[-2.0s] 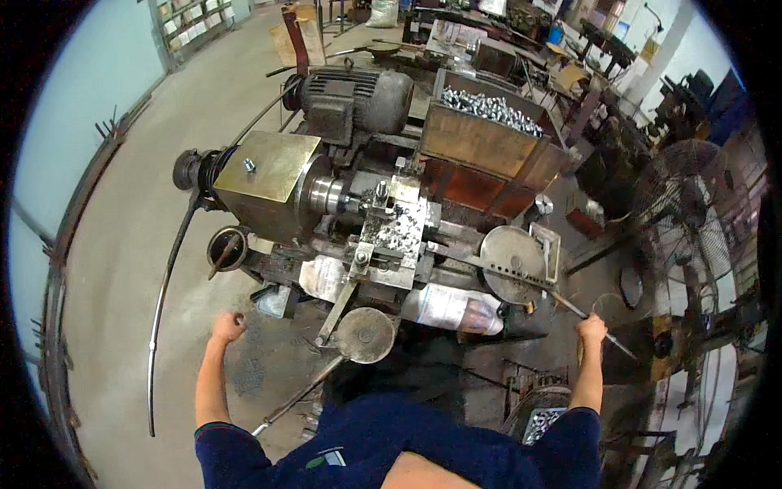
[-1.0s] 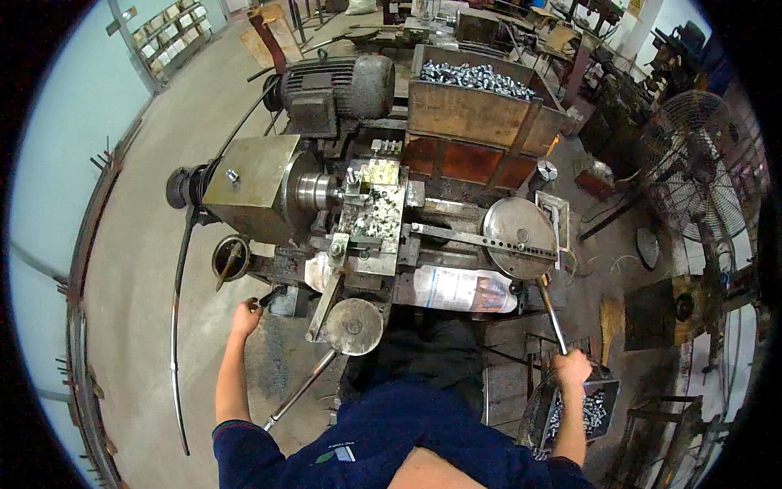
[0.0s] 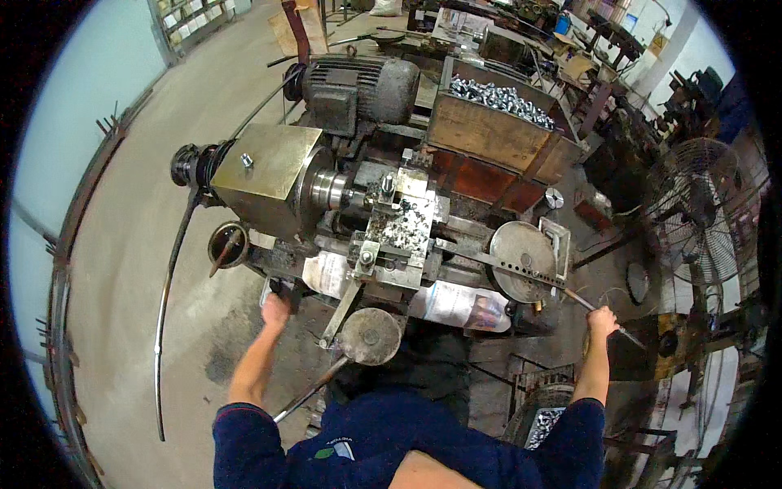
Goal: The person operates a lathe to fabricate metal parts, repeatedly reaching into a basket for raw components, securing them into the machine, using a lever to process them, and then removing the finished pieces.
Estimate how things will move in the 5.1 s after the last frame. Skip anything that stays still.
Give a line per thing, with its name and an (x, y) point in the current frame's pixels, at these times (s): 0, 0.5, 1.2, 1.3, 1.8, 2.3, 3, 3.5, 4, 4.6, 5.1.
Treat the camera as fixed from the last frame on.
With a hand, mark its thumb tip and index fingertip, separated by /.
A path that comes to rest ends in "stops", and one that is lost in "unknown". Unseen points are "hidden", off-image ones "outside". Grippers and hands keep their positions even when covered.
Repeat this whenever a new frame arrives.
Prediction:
long curved chuck lever: (164, 296) (164, 296) (187, 303) (190, 299) (191, 283) (161, 245) (182, 242) (186, 242) (188, 264) (192, 290) (191, 318)
small metal fitting: hidden hidden hidden hidden hidden hidden hidden hidden hidden (425, 223) (358, 191)
left hand: (286, 297)/(276, 300) (273, 303)/(265, 299) (199, 316)/(188, 320) (201, 310)/(190, 312) (199, 297)/(196, 296) (169, 270)/(174, 274) (204, 272)/(200, 273) (195, 275)/(189, 273) (189, 278)/(188, 285) (207, 303)/(195, 293) (205, 330)/(193, 321)
right hand: (597, 314)/(602, 313) (537, 250)/(537, 225) (357, 222)/(358, 209) (367, 220)/(370, 206) (475, 105)/(477, 79) (602, 341)/(602, 335) (572, 413)/(576, 416) (570, 409)/(572, 411) (574, 412)/(576, 418) (438, 267)/(423, 235) (356, 219)/(360, 206)

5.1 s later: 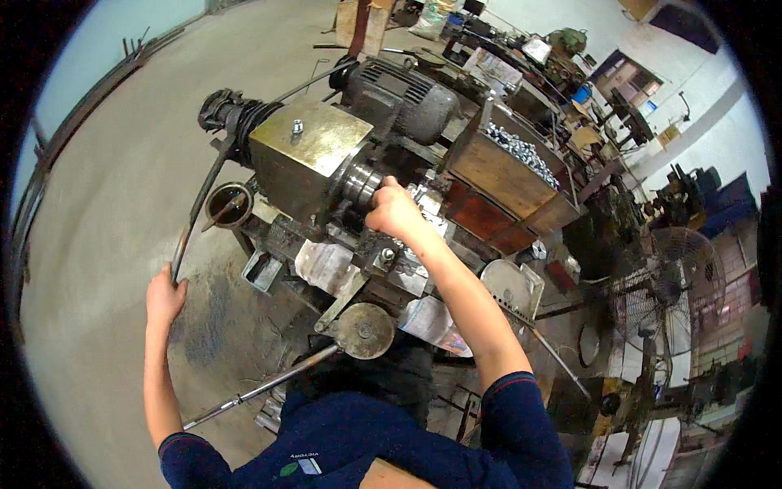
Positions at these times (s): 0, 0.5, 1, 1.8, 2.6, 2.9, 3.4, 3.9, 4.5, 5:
steel feed lever with round disc: (546, 345) (546, 345) (546, 345) (531, 355) (504, 370) (529, 359) (545, 347) (553, 354) stops
long curved chuck lever: (176, 265) (136, 228) (157, 233) (157, 233) (157, 233) (157, 233) (157, 233) (157, 233) (177, 248) (173, 239)
left hand: (183, 283)/(172, 270) (126, 240)/(125, 238) (251, 277)/(244, 267) (239, 267)/(239, 255) (234, 271)/(234, 261) (249, 271)/(244, 258) (254, 276)/(243, 269) (212, 226)/(211, 216) (183, 264)/(173, 267) (179, 254)/(177, 251)
right hand: (375, 219)/(380, 208) (374, 211)/(381, 205) (490, 266)/(489, 237) (538, 382)/(544, 377) (498, 408)/(503, 410) (538, 385)/(544, 387) (548, 360)/(563, 353) (495, 283)/(503, 250) (381, 222)/(386, 210) (506, 180)/(516, 144)

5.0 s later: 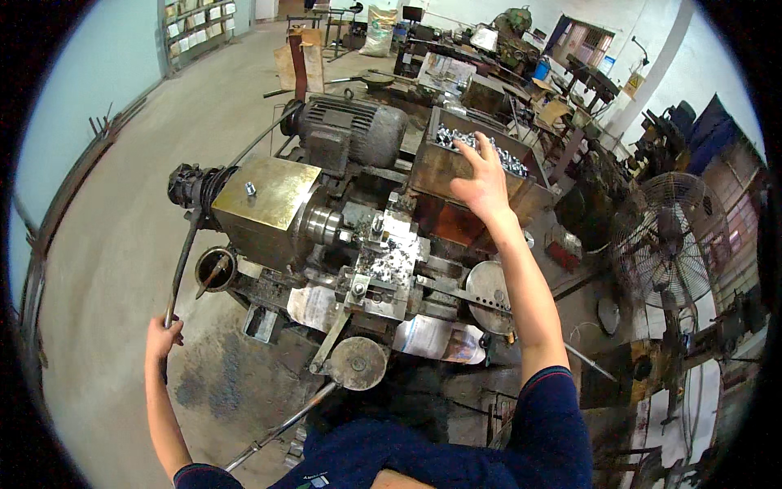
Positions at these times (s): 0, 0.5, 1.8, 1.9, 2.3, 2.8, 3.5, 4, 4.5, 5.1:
steel feed lever with round disc: (571, 350) (571, 350) (571, 350) (571, 350) (571, 350) (571, 350) (571, 350) (571, 350) (550, 342) (511, 377)
long curved chuck lever: (170, 311) (175, 264) (168, 287) (177, 286) (182, 300) (177, 326) (144, 303) (156, 300) stops
small metal fitting: hidden hidden hidden (567, 438) (422, 258) (351, 227) (351, 227) (345, 232) stops
left hand: (179, 323)/(177, 321) (181, 303)/(179, 297) (171, 299)/(177, 301) (179, 300)/(182, 305) (191, 318)/(177, 305) (187, 343)/(175, 336) (141, 317)/(139, 311) (250, 331)/(246, 322) (234, 333)/(231, 325) (235, 344)/(233, 338)
right hand: (460, 185)/(462, 147) (579, 395)/(586, 387) (548, 447)/(550, 449) (557, 442)/(561, 438) (433, 307)/(421, 272) (353, 257)/(354, 245) (352, 248)/(351, 235) (522, 311)/(522, 296) (564, 361)/(570, 358) (507, 421)/(513, 417)

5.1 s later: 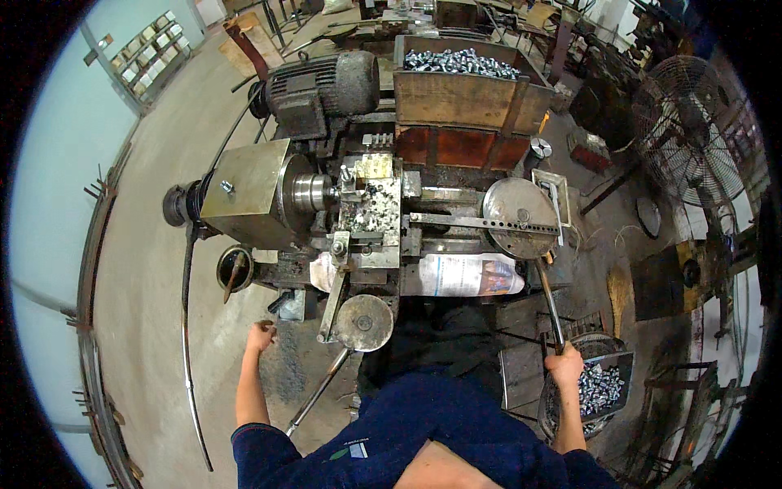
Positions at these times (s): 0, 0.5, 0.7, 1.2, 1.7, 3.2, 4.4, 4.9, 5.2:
steel feed lever with round disc: (551, 306) (568, 286) (589, 260) (593, 250) (599, 262) stops
long curved chuck lever: (184, 315) (184, 315) (184, 315) (184, 315) (184, 315) (202, 298) (188, 267) (191, 269) (192, 253)
left hand: (274, 330)/(271, 324) (271, 314)/(264, 311) (274, 308)/(265, 301) (287, 309)/(276, 307) (266, 315)/(263, 306) (211, 302)/(211, 307) stops
right hand: (554, 357)/(561, 351) (588, 324)/(596, 324) (612, 278)/(619, 278) (612, 261)/(620, 255) (542, 249)/(549, 229) (479, 214)/(469, 183) (591, 380)/(597, 380) (588, 372)/(593, 373) (590, 373)/(590, 374)

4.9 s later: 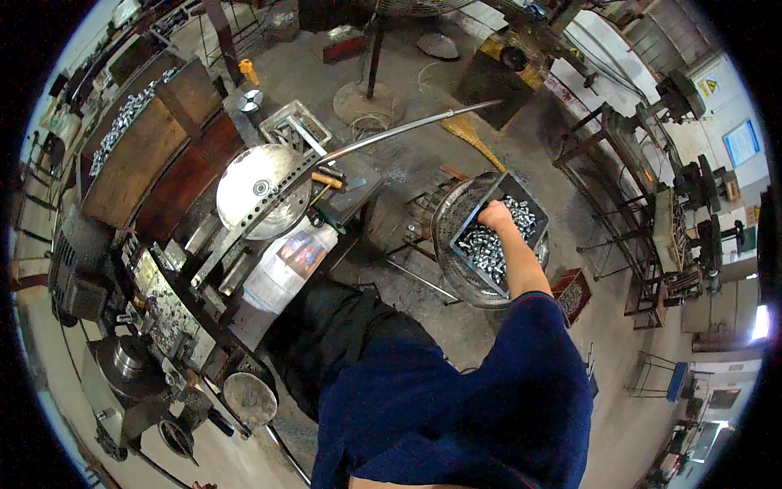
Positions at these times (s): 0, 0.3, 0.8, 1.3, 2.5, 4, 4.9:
steel feed lever with round disc: (379, 137) (379, 137) (379, 137) (379, 137) (379, 137) (388, 198) (386, 133)
long curved chuck lever: (164, 471) (151, 460) (153, 460) (212, 487) outside outside outside
small metal fitting: hidden hidden (406, 181) (162, 282) (150, 295) (153, 316) (153, 316)
left hand: (195, 481)/(199, 480) (193, 477)/(196, 476) (193, 478)/(193, 475) outside outside (267, 443)/(260, 439) (226, 417)/(218, 419)
right hand: (483, 216)/(488, 212) (485, 215)/(487, 215) (414, 219)/(407, 195) (177, 334)/(151, 329) (144, 348)/(142, 337) (434, 232)/(440, 218) (418, 127)/(423, 118)

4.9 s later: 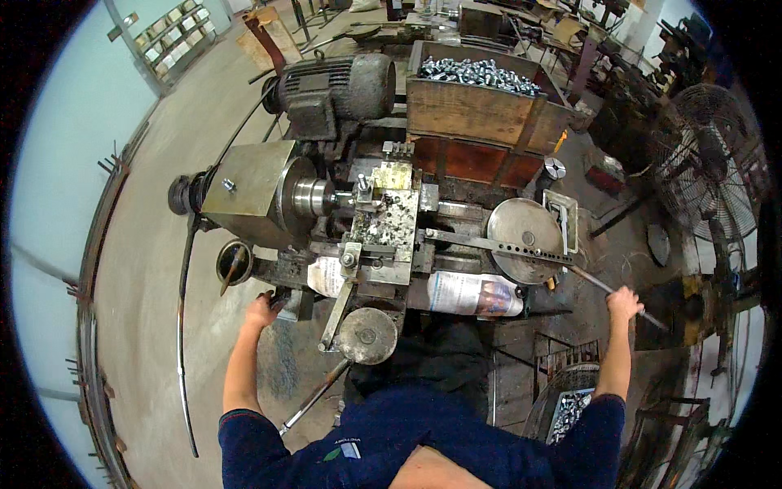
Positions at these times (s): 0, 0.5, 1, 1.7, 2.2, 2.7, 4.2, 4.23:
long curved chuck lever: (181, 308) (181, 308) (181, 308) (198, 305) (199, 302) (180, 267) (182, 276) (184, 277)
left hand: (279, 305)/(270, 296) (286, 313)/(275, 306) (201, 295)/(198, 286) (206, 320)/(206, 321) (205, 316)/(205, 316) (197, 300)/(202, 302) (193, 299)/(195, 301) (193, 300)/(195, 302)
right hand: (614, 298)/(621, 295) (608, 287)/(620, 273) (419, 232)/(410, 201) (352, 217)/(356, 199) (447, 200)/(438, 164) (603, 389)/(610, 386) (579, 395)/(586, 394) (580, 396)/(586, 395)

